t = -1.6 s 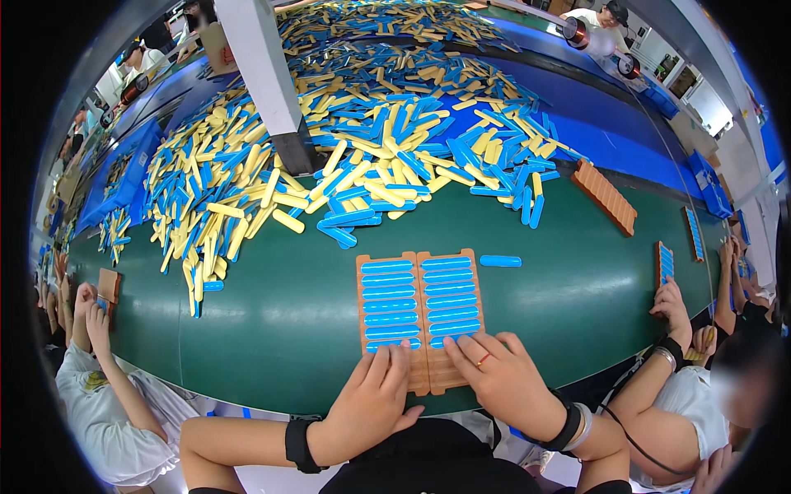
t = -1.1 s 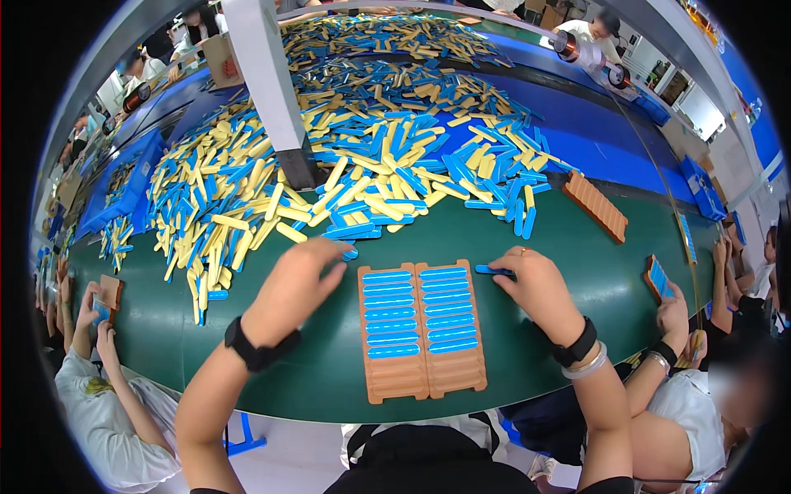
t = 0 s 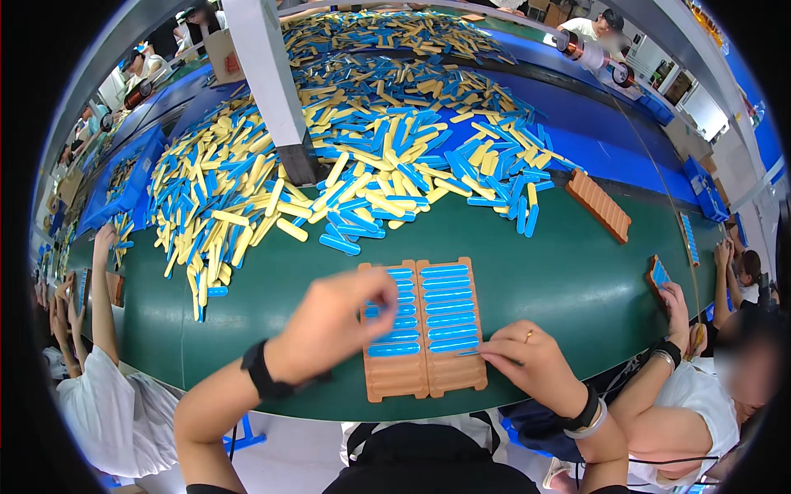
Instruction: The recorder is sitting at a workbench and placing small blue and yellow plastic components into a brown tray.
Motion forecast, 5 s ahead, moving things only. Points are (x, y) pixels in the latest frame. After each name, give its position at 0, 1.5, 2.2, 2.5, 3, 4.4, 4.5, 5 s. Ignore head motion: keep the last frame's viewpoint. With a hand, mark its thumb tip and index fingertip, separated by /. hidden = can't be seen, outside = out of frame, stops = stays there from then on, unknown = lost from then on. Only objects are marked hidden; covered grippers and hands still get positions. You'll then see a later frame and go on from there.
blue and yellow plastic strip: (476, 352) (457, 357) stops
blue and yellow plastic strip: (376, 308) (397, 363) stops
blue and yellow plastic strip: hidden (386, 205) (448, 229) (481, 274) (487, 372) (457, 369) stops
blue and yellow plastic strip: hidden hidden (342, 216) (325, 224) (394, 371) stops
blue and yellow plastic strip: hidden hidden hidden hidden hidden (406, 233) (442, 236) (469, 381)
blue and yellow plastic strip: hidden hidden hidden hidden (360, 242) (348, 247) (355, 243) (374, 313)
left hand: (390, 315)/(390, 302) (358, 238)/(367, 219) (341, 228)/(339, 220) (330, 237)/(320, 227) (375, 397)/(390, 371) (337, 256)/(338, 250) (344, 255)/(346, 249) (349, 339)/(363, 323)
right hand: (492, 361)/(484, 350) (402, 213)/(402, 209) (455, 228)/(455, 224) (481, 279)/(485, 269) (492, 383)/(487, 369) (419, 239)/(406, 229) (446, 245)/(444, 235) (487, 389)/(486, 378)

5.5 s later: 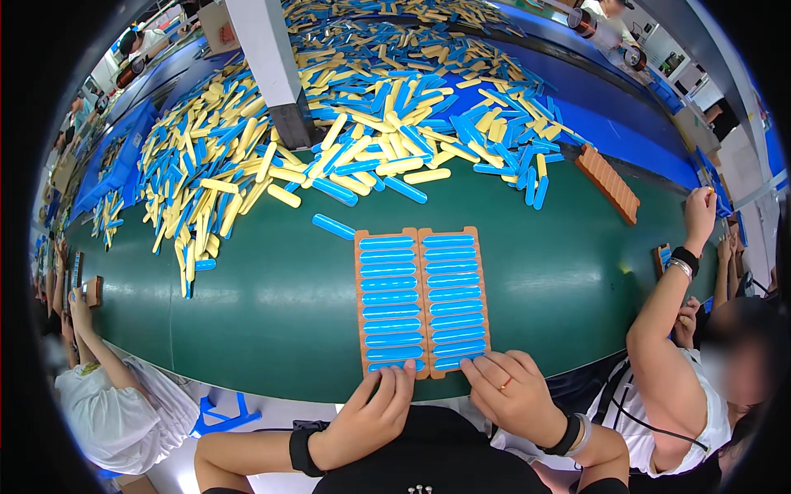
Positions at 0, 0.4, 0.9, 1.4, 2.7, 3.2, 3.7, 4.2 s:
brown slotted tray: (392, 303) (392, 303) (392, 303) (392, 305) (430, 314) stops
brown slotted tray: (454, 300) (454, 300) (454, 300) (455, 302) (509, 298) (508, 299) (509, 299) (527, 282)
left hand: (392, 397)/(407, 365) (393, 407)/(403, 369) (410, 417)/(433, 388) (383, 388)/(367, 302) (393, 383)/(416, 315) (392, 383)/(422, 327) stops
right hand: (477, 388)/(465, 366) (460, 391)/(451, 371) (454, 396)/(439, 377) (452, 385)/(471, 317) (530, 364)/(549, 313) (528, 364)/(544, 315) (529, 362)/(547, 312) (569, 330)/(599, 288)

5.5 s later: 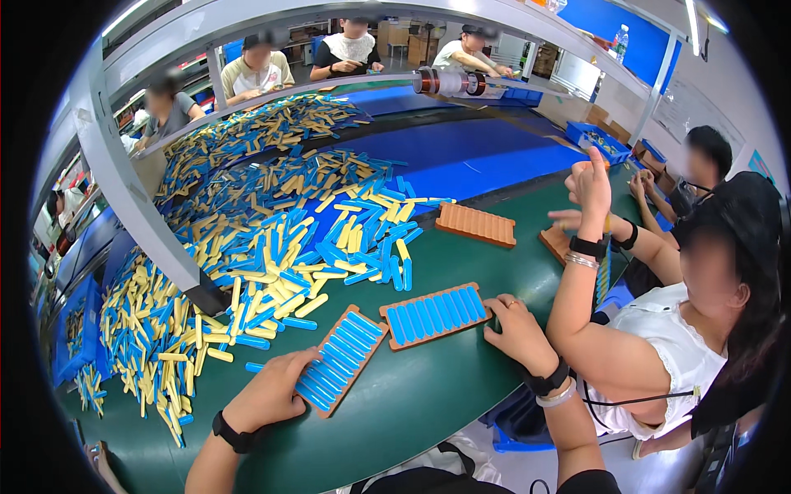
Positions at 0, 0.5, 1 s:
brown slotted tray: (337, 361) (361, 367) (405, 377)
brown slotted tray: (435, 315) (445, 311) (462, 298)
left hand: (301, 398)/(317, 357) (313, 394)/(332, 365) (361, 414)/(392, 378)
right hand: (491, 329)/(487, 304) (494, 302)/(485, 282) (493, 283)/(495, 252)

